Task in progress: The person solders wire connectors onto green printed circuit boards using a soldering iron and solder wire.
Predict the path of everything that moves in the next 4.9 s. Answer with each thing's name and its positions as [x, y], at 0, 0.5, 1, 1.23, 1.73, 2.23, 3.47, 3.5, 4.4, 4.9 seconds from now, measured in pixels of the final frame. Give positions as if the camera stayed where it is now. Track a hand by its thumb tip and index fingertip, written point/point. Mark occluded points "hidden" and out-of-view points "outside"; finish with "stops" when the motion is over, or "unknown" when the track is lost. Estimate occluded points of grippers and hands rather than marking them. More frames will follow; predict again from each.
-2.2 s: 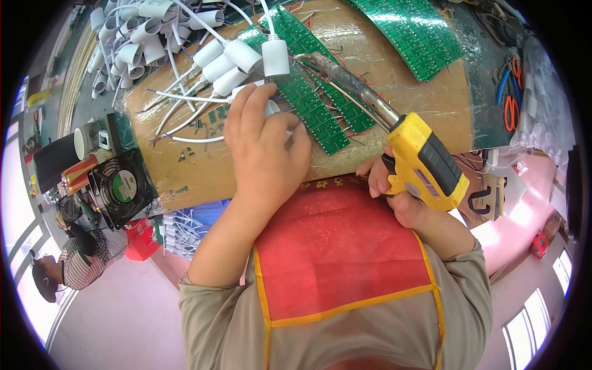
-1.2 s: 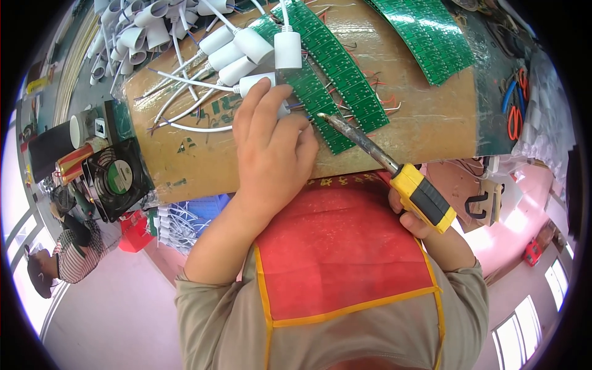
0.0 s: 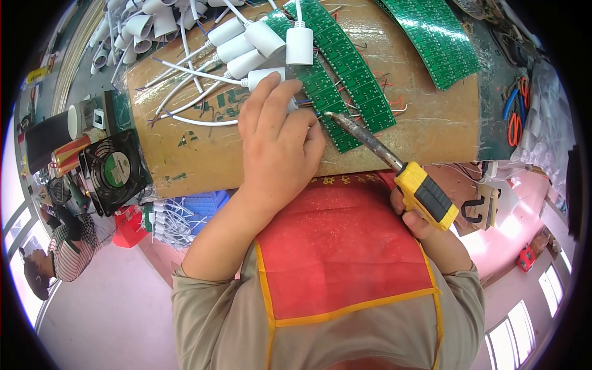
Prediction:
yellow soldering gun: [416, 185] [420, 186] [462, 158] [459, 150] [457, 148] [461, 143] [458, 132] [458, 132] [462, 134] [463, 137]
white lamp socket with wire: hidden hidden hidden hidden hidden [292, 133] [308, 92] stops
white lamp socket with wire: hidden hidden hidden hidden hidden hidden outside outside [244, 82] [290, 139]
right hand: [398, 216]/[401, 210] [401, 217]/[402, 208] [430, 195]/[429, 148] [426, 186]/[426, 146] [424, 180]/[425, 148] [433, 182]/[428, 136] [437, 170]/[430, 119] [437, 170]/[431, 119] [440, 171]/[431, 116] [440, 175]/[430, 118]

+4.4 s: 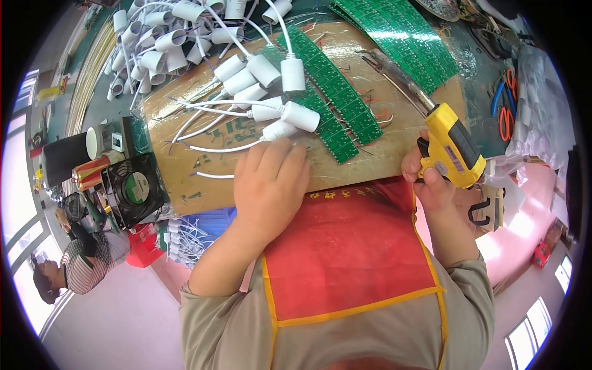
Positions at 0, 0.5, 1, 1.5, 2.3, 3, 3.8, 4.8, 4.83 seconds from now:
yellow soldering gun: [447, 136] [448, 139] [429, 188] [417, 203] stops
white lamp socket with wire: [247, 110] [290, 158] [300, 148] [305, 145] [301, 155] stops
left hand: [301, 165]/[304, 148] [299, 167]/[304, 156] [314, 152]/[316, 147] [314, 147]/[317, 145] [308, 166]/[317, 146] [312, 161]/[320, 146] stops
right hand: [428, 174]/[418, 125] [428, 178]/[417, 126] [405, 217]/[406, 199] [397, 231]/[403, 221] [397, 230]/[402, 221] [400, 230]/[403, 219] [397, 226]/[403, 224] stops

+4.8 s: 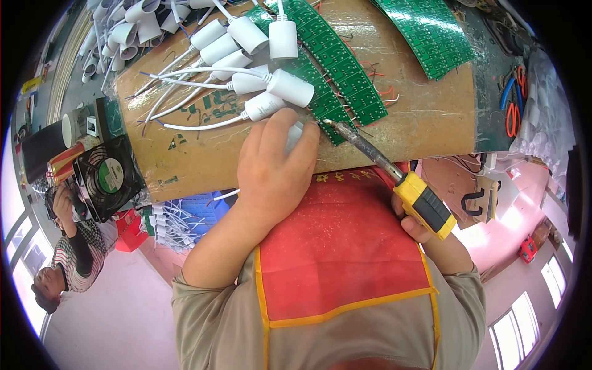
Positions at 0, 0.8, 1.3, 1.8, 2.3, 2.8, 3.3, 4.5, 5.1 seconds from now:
yellow soldering gun: [416, 194] [414, 195] [413, 195] [413, 195] [412, 195] [417, 195] [519, 123] [460, 100] [458, 101]
white lamp socket with wire: [294, 136] [293, 136] [293, 136] [291, 136] [293, 136] [293, 137] [286, 135] [285, 113] [275, 117]
left hand: [304, 140]/[313, 124] [304, 140]/[313, 124] [303, 140]/[313, 124] [302, 141]/[314, 125] [304, 142]/[316, 125] [304, 143]/[316, 125] [301, 140]/[310, 127] [281, 133]/[300, 115] [143, 52]/[125, 58]
right hand: [396, 220]/[401, 214] [396, 220]/[400, 213] [395, 221]/[398, 209] [394, 222]/[398, 208] [394, 221]/[399, 211] [397, 220]/[402, 217] [494, 146]/[490, 107] [450, 139]/[420, 87] [445, 136]/[424, 89]

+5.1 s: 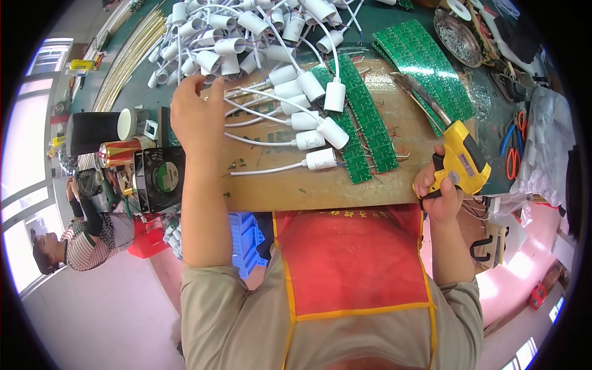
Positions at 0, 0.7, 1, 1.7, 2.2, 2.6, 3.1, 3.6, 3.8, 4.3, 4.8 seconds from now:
yellow soldering gun: [460, 153] [457, 151] [455, 149] [459, 157] [429, 231] [423, 239] [420, 236] [426, 236] stops
white lamp socket with wire: hidden hidden [187, 0] [311, 183] [326, 176] stops
left hand: [220, 81]/[201, 81] [168, 39]/[164, 44] [184, 6]/[167, 9] [322, 187]/[328, 178] [338, 179]/[341, 172] [340, 182]/[342, 174] [340, 181]/[342, 173] [337, 180]/[342, 173] [336, 180]/[341, 173] [336, 181]/[341, 174] [341, 183]/[343, 180]
right hand: [448, 181]/[434, 144] [442, 178]/[432, 143] [440, 177]/[430, 142] [441, 190]/[432, 146] [411, 260]/[409, 245] [407, 262]/[403, 239] [405, 258]/[406, 245] [409, 256]/[415, 255] [409, 257]/[415, 256] [409, 259]/[415, 257] [410, 261]/[407, 244]

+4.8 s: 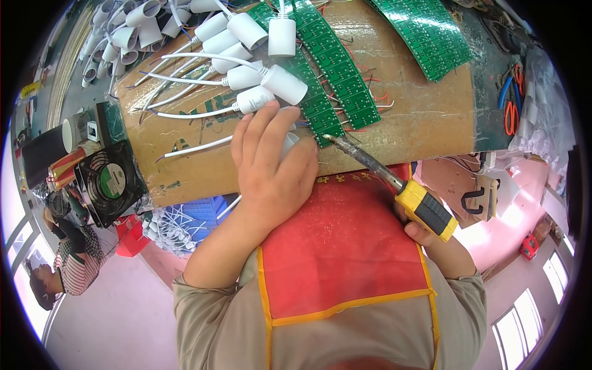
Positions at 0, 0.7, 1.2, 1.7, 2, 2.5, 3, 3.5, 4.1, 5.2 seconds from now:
yellow soldering gun: [418, 202] [413, 201] [428, 194] [496, 126] [506, 111] [500, 107] [496, 105] [491, 108] [488, 114] [497, 117]
green circuit board strip with attached white sockets: [310, 90] [310, 90] [310, 90] [310, 90] [310, 90] [325, 122] [286, 124] hidden hidden hidden
white lamp socket with wire: [290, 143] [291, 142] [289, 142] [284, 143] [284, 141] [275, 156] [266, 171] hidden hidden hidden
left hand: [307, 146]/[308, 143] [306, 144]/[307, 144] [306, 144]/[306, 142] [302, 145]/[304, 143] [300, 145]/[303, 142] [305, 104]/[325, 85] [275, 119]/[294, 106] unknown
right hand: [402, 230]/[397, 208] [397, 229]/[395, 204] [411, 224]/[408, 211] [487, 152]/[465, 112] [500, 126]/[480, 93] [492, 123]/[475, 90] [488, 122]/[473, 91] [483, 121]/[467, 90] [476, 131]/[465, 95] [484, 128]/[474, 96]

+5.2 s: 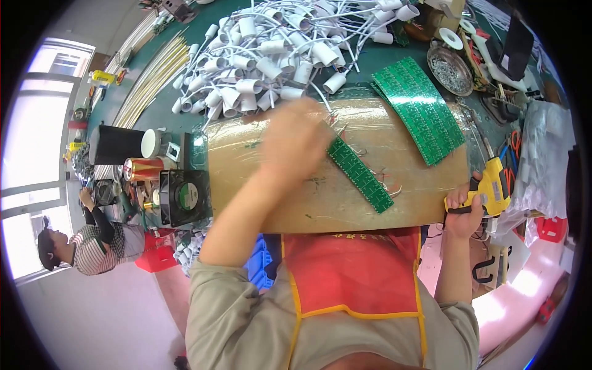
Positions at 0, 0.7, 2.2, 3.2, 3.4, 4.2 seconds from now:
yellow soldering gun: [490, 185] [492, 187] [390, 161] [388, 158] [395, 157] [394, 166]
white lamp socket with wire: hidden [294, 158] [304, 138] stops
left hand: [333, 144]/[329, 121] [316, 165]/[319, 156] [310, 136]/[306, 135] stops
right hand: [478, 196]/[473, 171] [477, 198]/[474, 172] [379, 192]/[381, 171] [379, 188]/[379, 171] [383, 188]/[384, 164] [383, 203]/[386, 172]

